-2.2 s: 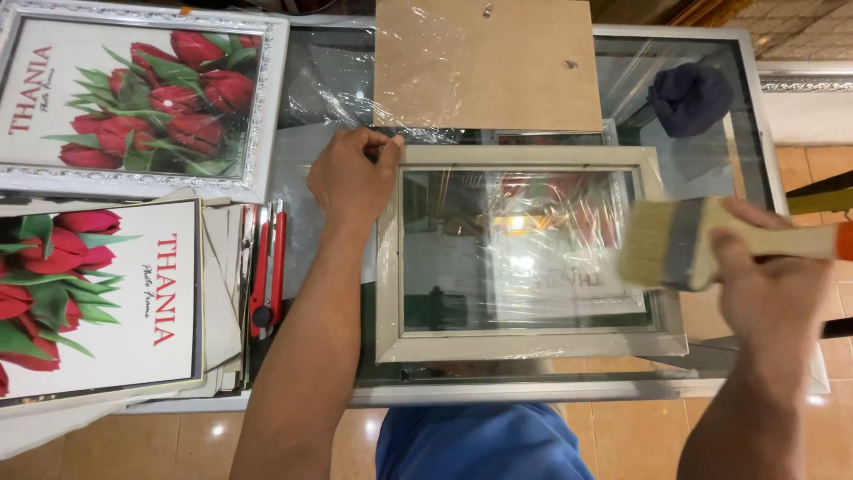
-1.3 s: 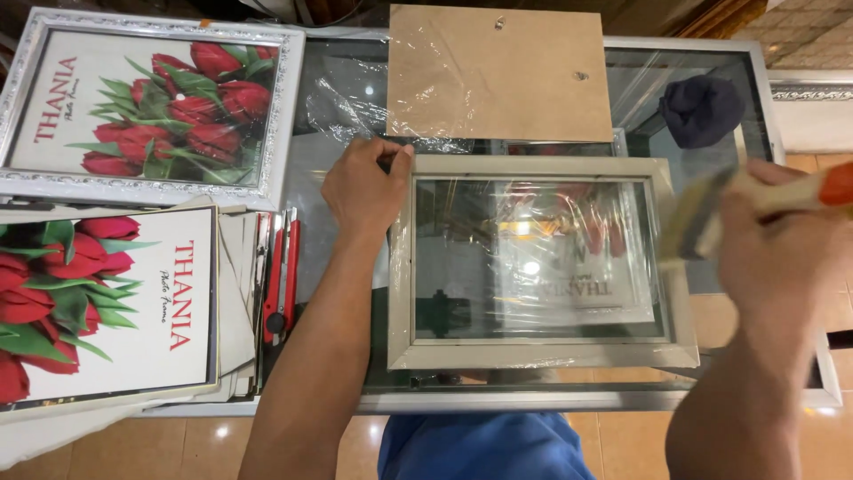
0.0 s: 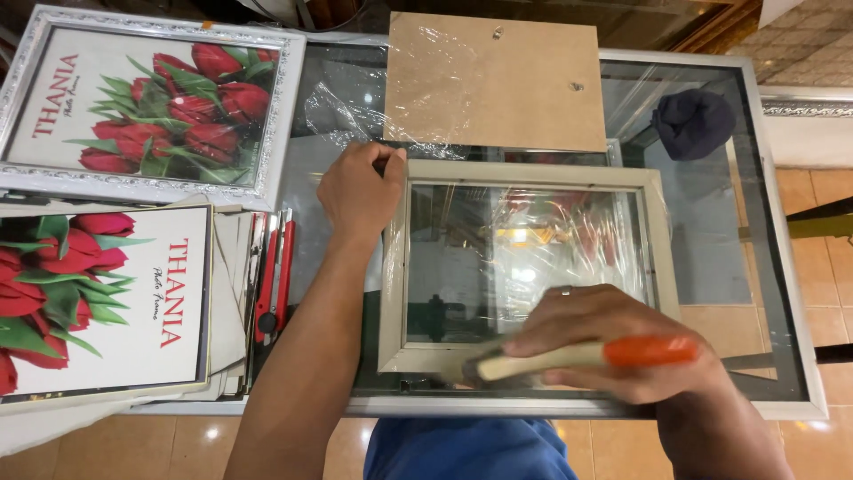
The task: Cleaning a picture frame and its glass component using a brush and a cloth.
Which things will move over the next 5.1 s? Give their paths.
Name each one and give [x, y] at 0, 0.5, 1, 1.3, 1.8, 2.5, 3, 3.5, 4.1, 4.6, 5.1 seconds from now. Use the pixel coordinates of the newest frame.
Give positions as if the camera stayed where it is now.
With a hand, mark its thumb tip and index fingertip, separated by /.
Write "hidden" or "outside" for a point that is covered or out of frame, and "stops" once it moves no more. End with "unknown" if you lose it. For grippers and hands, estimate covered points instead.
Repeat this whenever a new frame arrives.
wide paintbrush with orange-tipped wooden handle: [540, 360] [468, 274] [570, 220] [615, 333] [653, 360] [698, 298] [691, 296] [575, 234] [553, 231] [529, 240] [529, 252]
right hand: [544, 370]/[515, 347] [476, 298]/[465, 274] [554, 238]/[554, 216] [612, 346]/[578, 332] [654, 368]/[618, 358] [704, 310]/[671, 287] [691, 316]/[661, 286] [573, 256]/[568, 229] [543, 246]/[538, 227] [520, 264]/[508, 237] [513, 272]/[497, 244]

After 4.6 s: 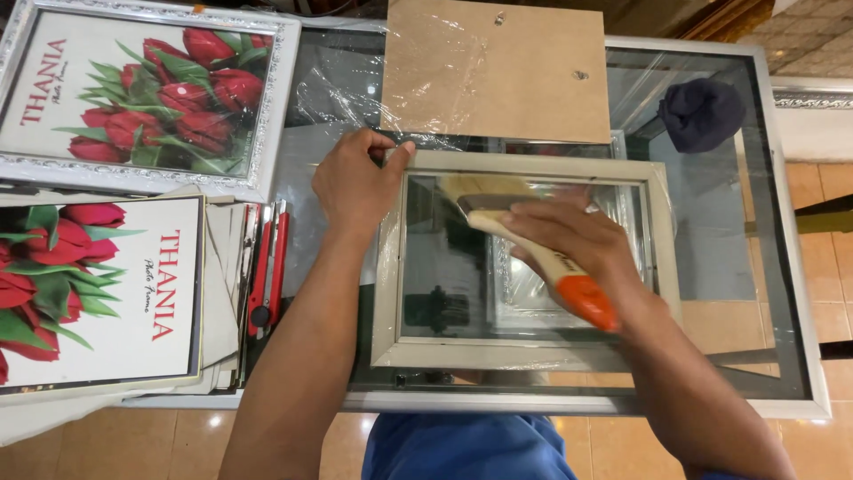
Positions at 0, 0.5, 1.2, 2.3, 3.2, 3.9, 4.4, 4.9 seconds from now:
wide paintbrush with orange-tipped wooden handle: [526, 237] [526, 251] [526, 223] [491, 200] [779, 220] [617, 294] [595, 306] [530, 269]
left hand: [407, 150]/[389, 157] [386, 144]/[386, 148] [395, 146]/[391, 152] [410, 154]/[395, 157] [397, 147]/[385, 159] [395, 155]/[382, 139] [545, 327]/[533, 267] [524, 305]/[523, 262]
right hand: [518, 262]/[505, 234] [509, 271]/[493, 242] [497, 231]/[493, 192] [489, 202]/[481, 179] [784, 223]/[778, 198] [608, 304]/[588, 277] [582, 329]/[559, 283] [625, 191]/[612, 172]

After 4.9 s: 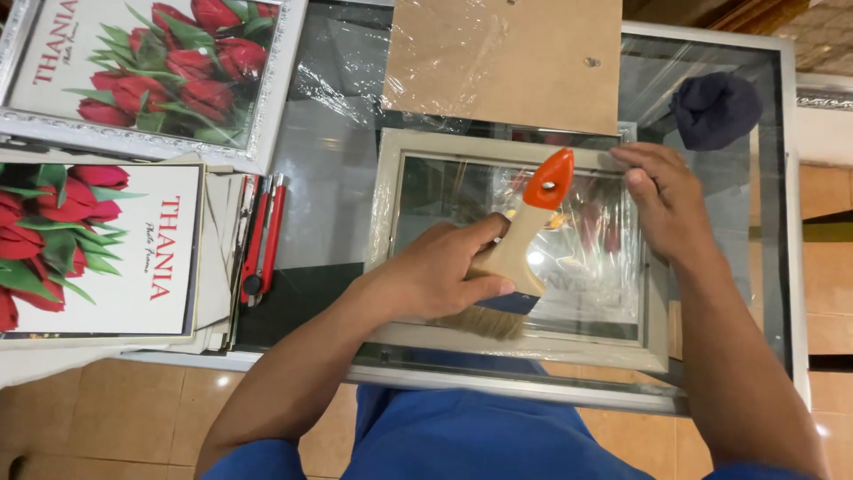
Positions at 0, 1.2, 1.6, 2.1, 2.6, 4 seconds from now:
wide paintbrush with orange-tipped wooden handle: [513, 253] [505, 179] [478, 94] [477, 215] [545, 274] [646, 63]
left hand: [503, 288]/[508, 246] [489, 225]/[516, 199] [472, 129]/[488, 104] [465, 226]/[481, 209] [531, 286]/[537, 272] [626, 98]/[639, 72]
right hand: [625, 182]/[614, 162] [620, 181]/[616, 166] [615, 183]/[612, 167] [618, 182]/[613, 166] [620, 182]/[617, 165] [749, 158]/[665, 123]

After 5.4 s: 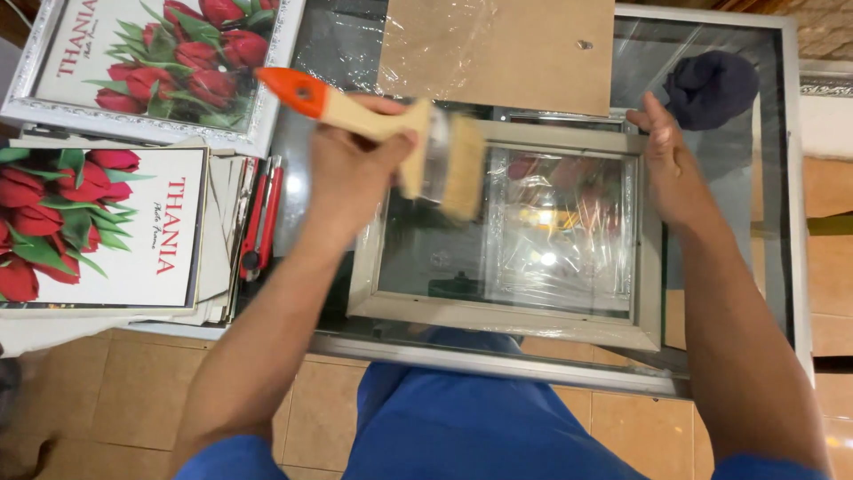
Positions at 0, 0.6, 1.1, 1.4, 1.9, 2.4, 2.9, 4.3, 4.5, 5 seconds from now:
wide paintbrush with orange-tipped wooden handle: [386, 136] [442, 177] [527, 228] [522, 250] [365, 263] [523, 287] [273, 277] [567, 206] [411, 193] [502, 148]
left hand: [415, 144]/[408, 115] [453, 195]/[455, 167] [539, 243]/[537, 217] [523, 266]/[527, 242] [392, 274]/[383, 245] [538, 297]/[528, 274] [310, 267]/[295, 248] [569, 210]/[573, 184] [417, 192]/[416, 170] [510, 168]/[512, 137]
right hand: [665, 128]/[647, 101] [674, 128]/[647, 103] [650, 142]/[646, 107] [652, 141]/[647, 106] [637, 146]/[639, 109] [637, 147]/[634, 108] [643, 147]/[638, 108] [665, 135]/[644, 100] [665, 136]/[646, 101] [672, 131]/[649, 99]

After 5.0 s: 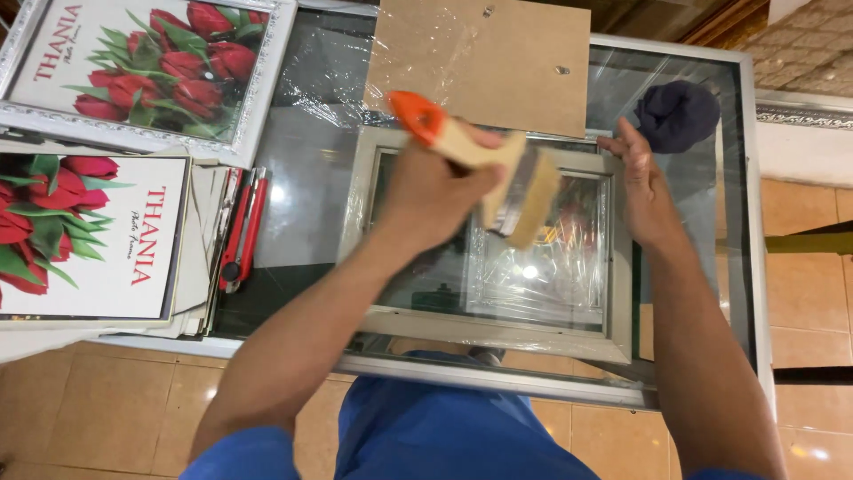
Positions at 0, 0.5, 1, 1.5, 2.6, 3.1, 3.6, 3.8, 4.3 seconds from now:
wide paintbrush with orange-tipped wooden handle: [482, 163] [408, 157] [482, 145] [388, 145] [303, 133] [525, 160] [404, 137] [562, 166] [316, 147]
left hand: [490, 182]/[492, 152] [416, 165]/[419, 140] [497, 157]/[497, 132] [396, 156]/[399, 131] [327, 136]/[325, 115] [525, 171]/[529, 140] [420, 150]/[425, 126] [566, 171]/[574, 143] [334, 159]/[338, 137]
right hand: [639, 151]/[619, 120] [637, 154]/[623, 119] [591, 184]/[595, 154] [612, 187]/[608, 159] [611, 189]/[606, 163] [614, 188]/[611, 161] [613, 188]/[607, 162] [622, 189]/[609, 159] [612, 188]/[608, 162]

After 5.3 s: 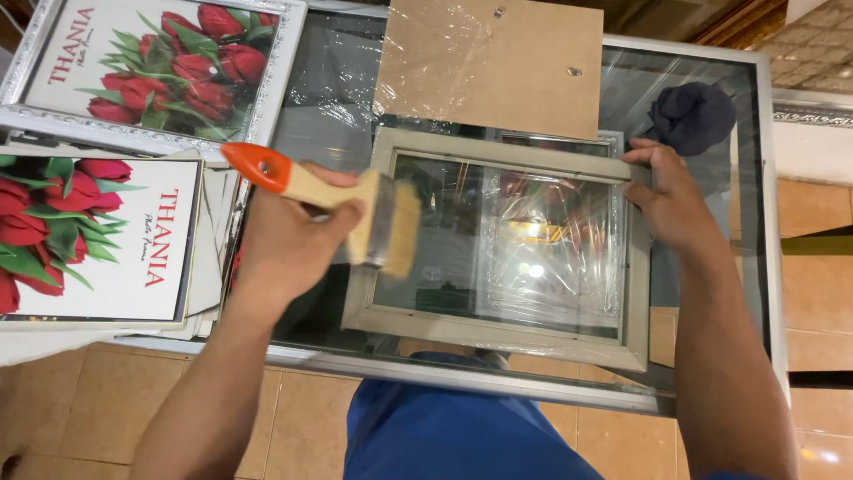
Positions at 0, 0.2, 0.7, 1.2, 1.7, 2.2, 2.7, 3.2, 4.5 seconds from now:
wide paintbrush with orange-tipped wooden handle: [336, 207] [533, 248] [357, 263] [471, 234] [430, 224] [549, 210] [572, 291] [523, 350] [636, 207]
left hand: [363, 217]/[362, 194] [539, 261]/[546, 235] [371, 277]/[369, 252] [478, 232]/[476, 214] [401, 120]/[396, 114] [397, 112]/[397, 116] [407, 123]/[398, 117] [406, 118]/[397, 117] [426, 151]/[409, 115]
right hand: [627, 189]/[625, 163] [628, 189]/[624, 163] [628, 189]/[624, 162] [486, 261]/[482, 215] [441, 234]/[417, 206] [521, 232]/[517, 202] [558, 312]/[537, 289] [516, 369]/[489, 343] [617, 226]/[616, 192]

